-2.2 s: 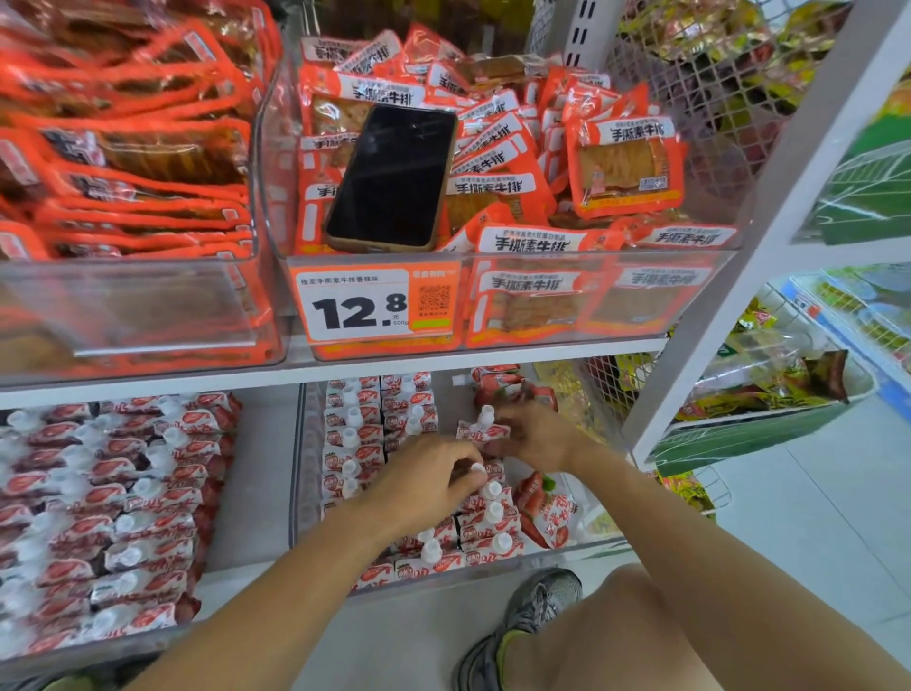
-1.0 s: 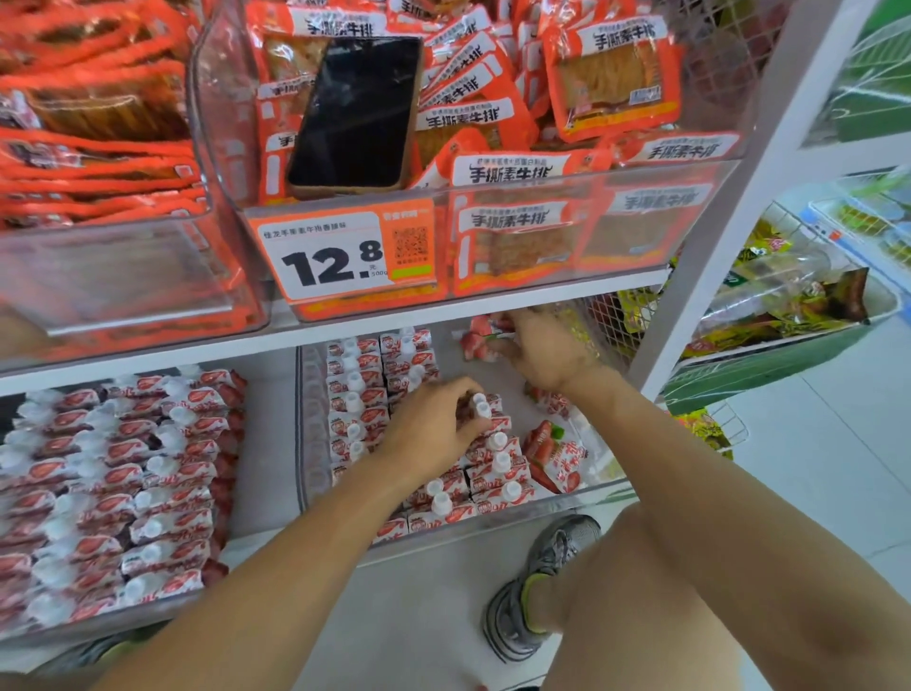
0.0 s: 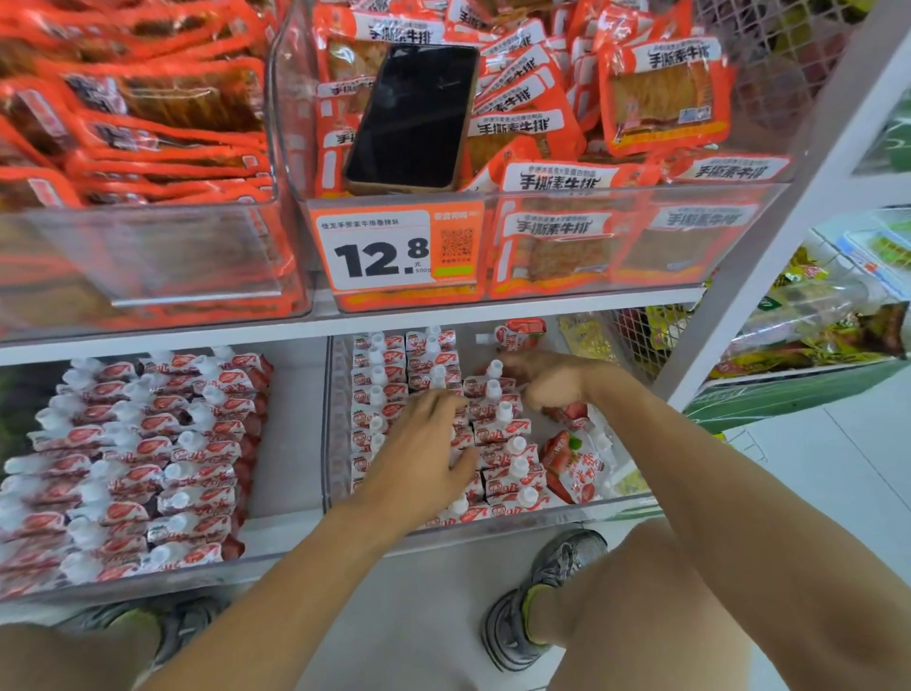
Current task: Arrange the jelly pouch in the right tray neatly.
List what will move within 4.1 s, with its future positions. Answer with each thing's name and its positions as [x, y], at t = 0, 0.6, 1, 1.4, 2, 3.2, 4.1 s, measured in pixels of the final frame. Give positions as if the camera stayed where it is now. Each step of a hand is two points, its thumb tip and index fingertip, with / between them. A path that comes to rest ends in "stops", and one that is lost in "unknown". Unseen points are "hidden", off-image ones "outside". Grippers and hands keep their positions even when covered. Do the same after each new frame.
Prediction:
red and white jelly pouch: [517, 335] [512, 340] [512, 341] [490, 371] stops
red and white jelly pouch: [569, 413] [569, 413] [569, 413] [569, 413] [556, 407] [486, 342] [481, 354]
left hand: [478, 441]/[467, 395] [517, 408]/[499, 379] [515, 411]/[503, 379] [496, 375]/[480, 327] [514, 383]/[503, 366] [501, 380]/[508, 361] [491, 405]/[464, 337]
right hand: [533, 409]/[485, 369] [532, 350]/[521, 340] [523, 339]/[522, 327] [529, 380]/[496, 366] [579, 417]/[554, 372] [499, 334]/[497, 345] [495, 354]/[469, 346]

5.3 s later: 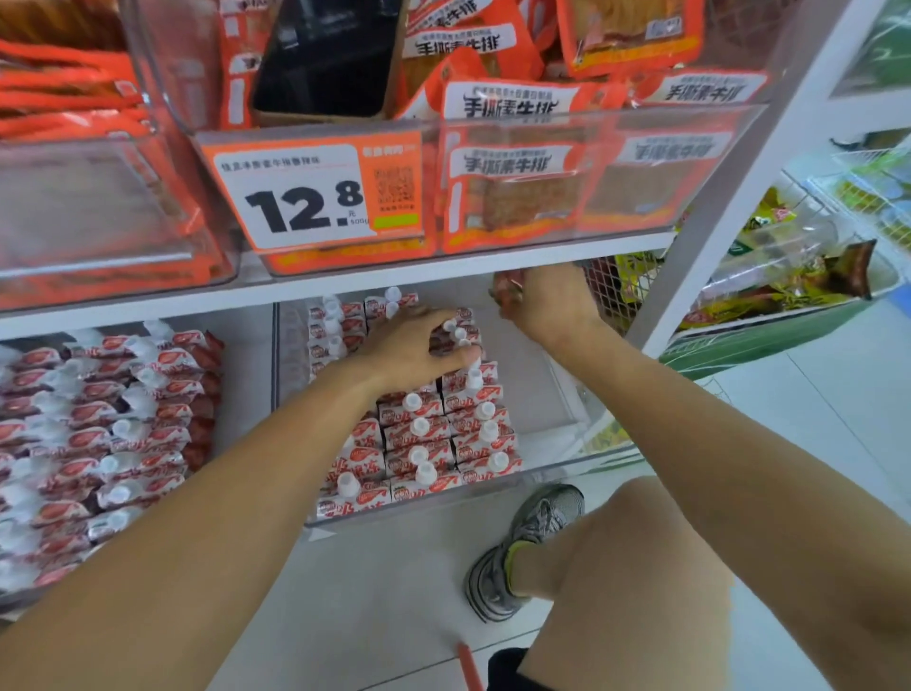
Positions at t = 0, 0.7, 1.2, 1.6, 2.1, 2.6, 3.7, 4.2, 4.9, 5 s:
red and white jelly pouch: [508, 289] [444, 299] [438, 299] [433, 300] [439, 299] [445, 300] [441, 299] [442, 297] [456, 297] [456, 298]
row of jelly pouches: [477, 402] [477, 402] [477, 402] [477, 402] [477, 402] [477, 402] [484, 392] stops
left hand: [477, 350]/[459, 309] [451, 389]/[420, 328] [446, 396]/[421, 339] [444, 391]/[422, 342] [443, 393]/[422, 350] [472, 468]/[452, 413] [461, 496]/[446, 443] stops
right hand: [507, 300]/[510, 298] [461, 295]/[461, 296] [440, 304]/[442, 296] [433, 298]/[433, 316] [448, 279]/[458, 309] [476, 427]/[469, 339] [438, 367]/[432, 293] [446, 355]/[441, 291] [440, 339]/[457, 274] [446, 369]/[458, 292]

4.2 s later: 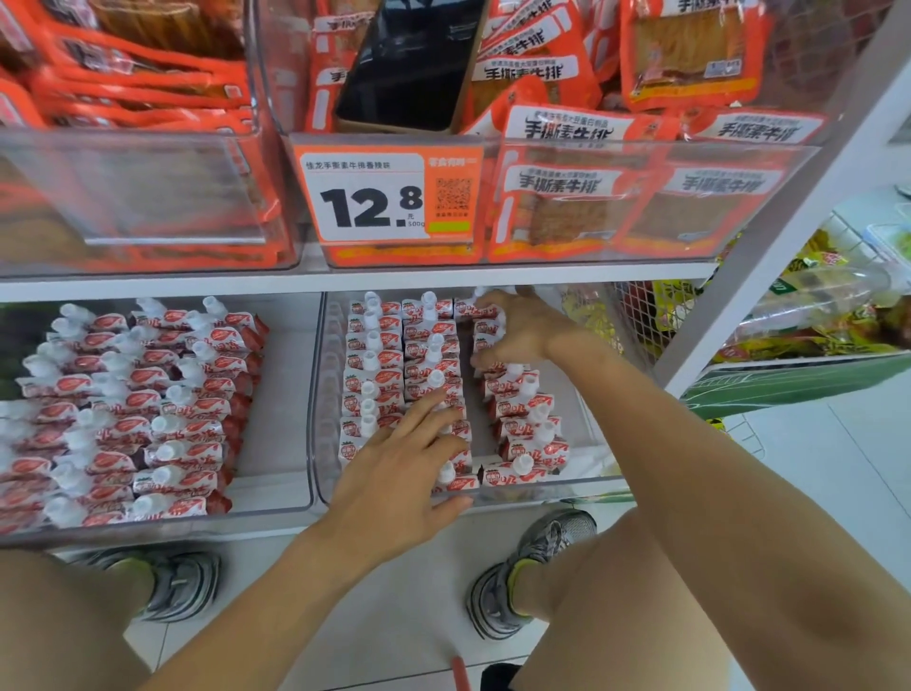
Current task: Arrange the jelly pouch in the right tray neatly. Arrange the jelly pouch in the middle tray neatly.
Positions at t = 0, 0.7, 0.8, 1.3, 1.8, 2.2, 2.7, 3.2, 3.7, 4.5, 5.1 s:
red and white jelly pouch: [477, 306] [490, 308] [491, 308] [499, 308] [499, 308] [503, 305] [558, 302] [567, 302] [567, 302] [558, 303] [554, 302]
row of jelly pouches: [514, 395] [517, 395] [518, 395] [515, 388] [537, 399] [521, 393] [568, 389] [579, 381] [586, 376] [574, 391] [576, 385]
left hand: [476, 497]/[466, 445] [476, 498]/[467, 445] [475, 497]/[465, 445] [478, 495]/[466, 444] [533, 350]/[516, 331] [528, 305]/[484, 295] [579, 302]/[528, 293] [605, 468]/[590, 442] [615, 384]/[637, 396] [565, 298]/[540, 299] [593, 472]/[577, 464]
right hand: [475, 362]/[477, 300] [471, 346]/[494, 286] [475, 374]/[494, 302] [493, 467]/[505, 391] [625, 407]/[648, 377] [628, 392]/[623, 344] [626, 384]/[626, 341] [625, 387]/[628, 342] [630, 425]/[623, 360] [636, 414]/[620, 361] [629, 420]/[618, 363]

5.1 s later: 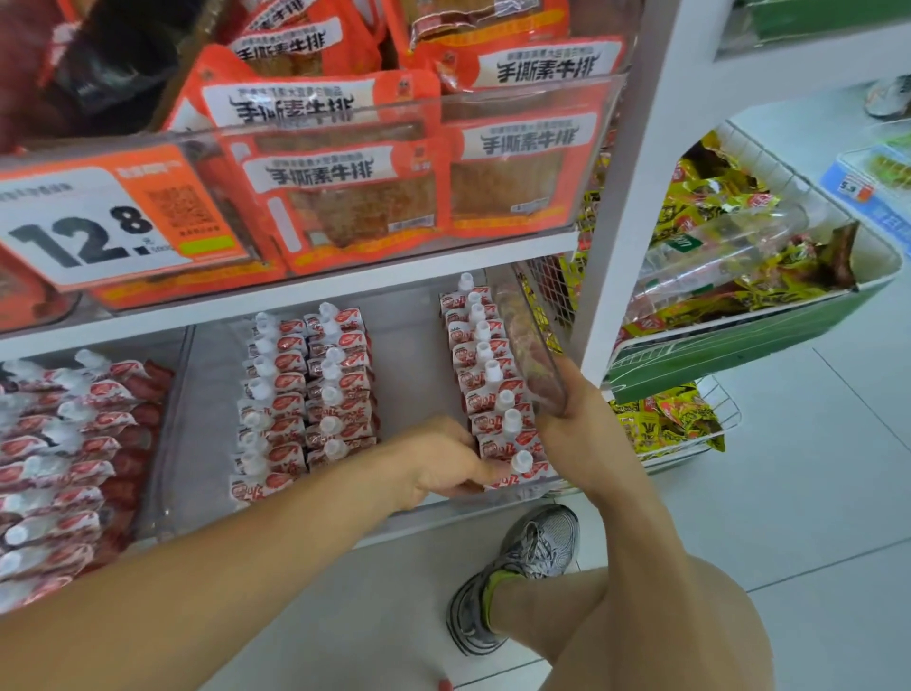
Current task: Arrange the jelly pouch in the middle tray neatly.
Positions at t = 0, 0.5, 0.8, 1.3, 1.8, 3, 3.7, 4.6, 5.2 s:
row of jelly pouches: [340, 403] [340, 403] [340, 403] [340, 403] [344, 412] [395, 406] [367, 403] [404, 409] [386, 405]
clear plastic tray: [369, 413] [368, 412] [372, 412] [349, 418] [326, 421] [350, 417] [382, 410] stops
left hand: [510, 480]/[500, 472] [456, 304]/[437, 303] [476, 309]/[459, 300] [261, 483]/[246, 427] [208, 483]/[175, 408] [203, 480]/[169, 407] [326, 388]/[318, 356] [366, 326]/[366, 315] [368, 393]/[374, 389]
right hand: [541, 417]/[521, 356] [540, 406]/[522, 345] [539, 411]/[520, 336] [332, 441]/[340, 381] [306, 480]/[310, 419] [326, 365]/[355, 301] [337, 516]/[356, 379] [389, 326]/[399, 309] [384, 388]/[384, 375]

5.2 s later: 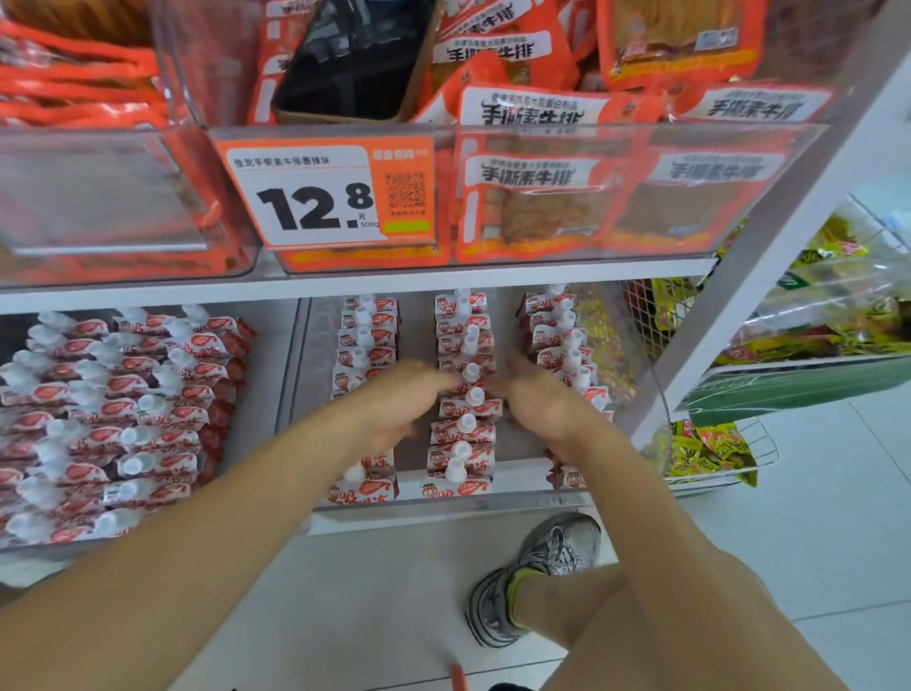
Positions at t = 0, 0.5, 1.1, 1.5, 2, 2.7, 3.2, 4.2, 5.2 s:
row of jelly pouches: [465, 395] [470, 395] [470, 395] [472, 392] [473, 399] [471, 393] [473, 394] [458, 360] [458, 360]
row of jelly pouches: [364, 390] [364, 390] [364, 390] [364, 390] [364, 390] [364, 390] [364, 390] [365, 397] [343, 399]
clear plastic tray: [470, 398] [470, 398] [470, 398] [470, 398] [470, 398] [470, 398] [470, 398] [469, 402] [449, 404]
left hand: [465, 381]/[461, 377] [456, 446]/[460, 438] [443, 480]/[458, 466] [452, 312]/[442, 308] [449, 312]/[440, 304] [459, 445]/[470, 450] [454, 328]/[446, 343] [310, 442]/[293, 382] [298, 441]/[276, 378]
right hand: [480, 379]/[474, 366] [497, 462]/[467, 425] [509, 469]/[479, 461] [475, 303]/[489, 292] [480, 305]/[486, 295] [491, 408]/[480, 412] [498, 333]/[503, 321] [370, 315]/[386, 307] [313, 386]/[344, 402]

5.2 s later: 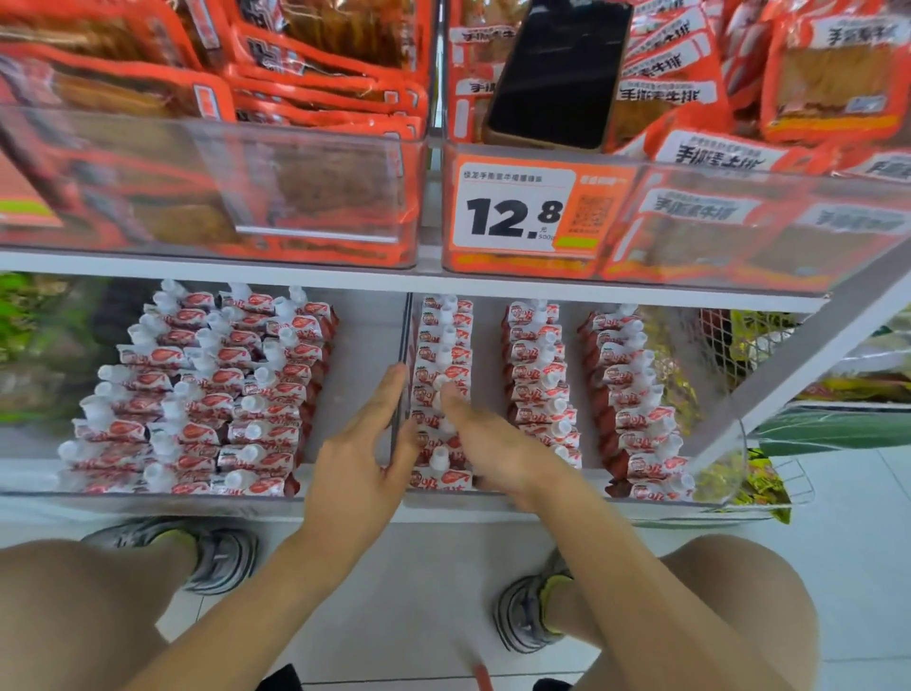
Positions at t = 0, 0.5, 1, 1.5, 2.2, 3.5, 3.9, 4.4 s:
row of jelly pouches: [441, 392] [448, 355] [448, 355] [448, 355] [448, 355] [448, 355] [448, 355] hidden
clear plastic tray: [558, 406] [557, 409] [561, 375] [561, 375] [547, 365] stops
clear plastic tray: [235, 402] [235, 402] [235, 402] [235, 402] [243, 392] [247, 390] [253, 388] [244, 394]
row of jelly pouches: [278, 392] [278, 392] [278, 392] [278, 392] [278, 392] [279, 391] [307, 388] [343, 393]
left hand: [412, 425]/[400, 364] [523, 533]/[536, 503] [506, 453]/[535, 440] [541, 457]/[546, 435] [240, 530]/[242, 470] [203, 515]/[228, 409] [211, 514]/[221, 412] [207, 521]/[224, 411]
right hand: [435, 376]/[438, 394] [579, 520]/[585, 493] [591, 446]/[596, 448] [590, 448]/[596, 434] [327, 492]/[318, 482] [267, 474]/[237, 443] [311, 477]/[283, 446] [283, 362]/[286, 319]

